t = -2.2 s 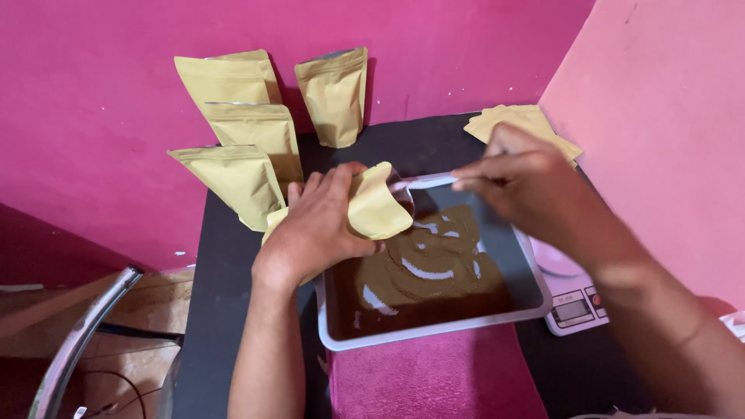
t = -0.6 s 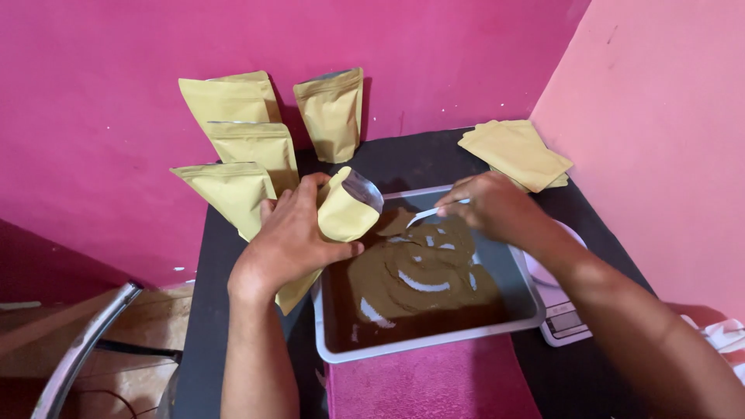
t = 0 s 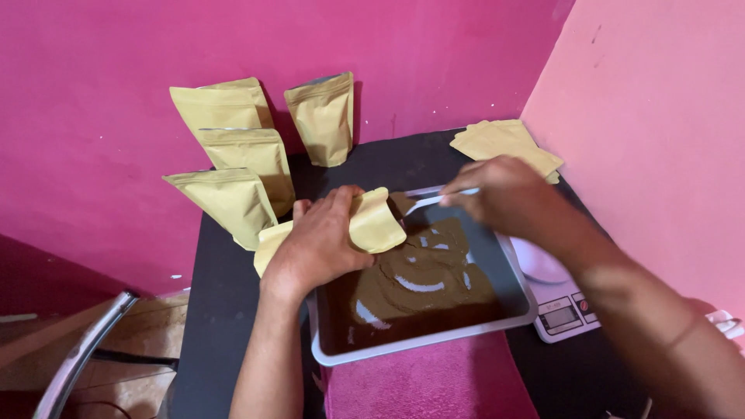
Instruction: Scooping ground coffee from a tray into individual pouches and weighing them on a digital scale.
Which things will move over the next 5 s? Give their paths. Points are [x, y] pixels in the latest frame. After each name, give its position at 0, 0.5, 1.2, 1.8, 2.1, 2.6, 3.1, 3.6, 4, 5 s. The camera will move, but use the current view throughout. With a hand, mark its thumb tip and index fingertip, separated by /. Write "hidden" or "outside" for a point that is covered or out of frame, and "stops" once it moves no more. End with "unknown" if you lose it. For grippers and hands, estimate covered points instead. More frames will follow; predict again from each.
yellow foil-lined pouch: [349, 229] [341, 220] [297, 206] [326, 221] [333, 224] [338, 231] [337, 227] [290, 206] [305, 211] [347, 223]
white plastic spoon: [426, 201] [461, 199] [392, 251] [380, 236] [407, 221] [438, 206] [417, 194] [418, 232] [370, 236] [447, 195]
left hand: [375, 271]/[360, 197] [360, 247]/[342, 183] [323, 230]/[278, 165] [343, 258]/[321, 190] [342, 265]/[331, 195] [351, 275]/[348, 198] [342, 270]/[342, 194] [322, 234]/[277, 160] [334, 233]/[297, 168] [366, 269]/[352, 187]
right hand: [449, 201]/[443, 203] [497, 195]/[491, 199] [414, 240]/[408, 250] [395, 238]/[397, 234] [426, 220]/[425, 219] [461, 201]/[457, 201] [454, 198]/[449, 191] [443, 232]/[444, 233] [386, 238]/[385, 236] [473, 192]/[468, 189]

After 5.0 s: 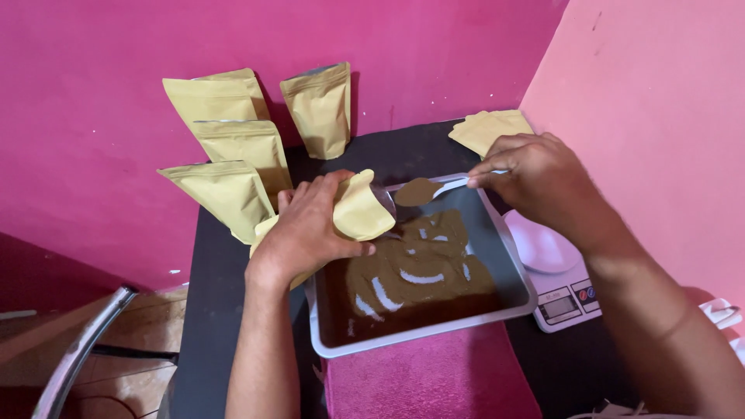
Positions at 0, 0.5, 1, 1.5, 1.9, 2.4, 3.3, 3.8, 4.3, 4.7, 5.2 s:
yellow foil-lined pouch: [347, 215] [344, 215] [316, 193] [272, 179] stops
white plastic spoon: [448, 186] [423, 192] [460, 190] [468, 257] [449, 232] [459, 293] [485, 275] [468, 282] [444, 248] [434, 255] [429, 259]
left hand: [367, 262]/[352, 180] [359, 254]/[351, 181] [342, 220]/[300, 150] [310, 192]/[271, 152] [315, 191]/[281, 158] [312, 189]/[277, 159] [312, 194]/[273, 163] [308, 195]/[273, 165] [307, 195]/[278, 171] [312, 195]/[282, 171] [317, 191]/[281, 166]
right hand: [474, 183]/[469, 180] [456, 197]/[455, 187] [497, 196]/[495, 183] [479, 243]/[466, 232] [470, 218]/[452, 202] [469, 279]/[459, 275] [475, 247]/[472, 253] [470, 261]/[464, 262] [456, 239]/[446, 241] [447, 250]/[438, 252] [442, 249]/[429, 246]

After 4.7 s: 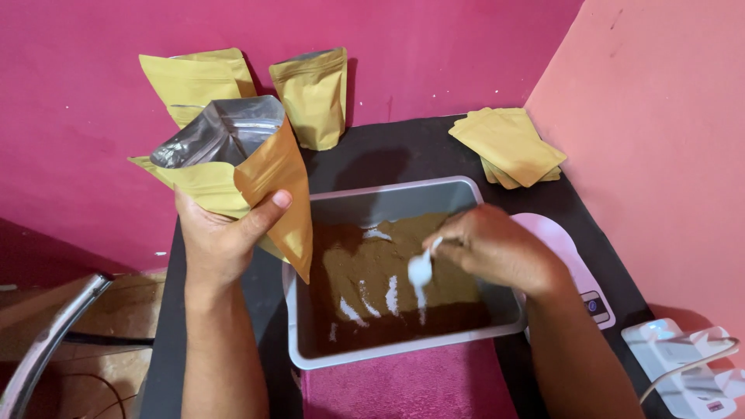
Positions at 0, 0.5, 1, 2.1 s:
white plastic spoon: [424, 262] [419, 266] [410, 302] [406, 253]
right hand: [438, 258]/[429, 258] [433, 257]/[419, 253] [422, 282]/[408, 281] [441, 248]/[441, 250]

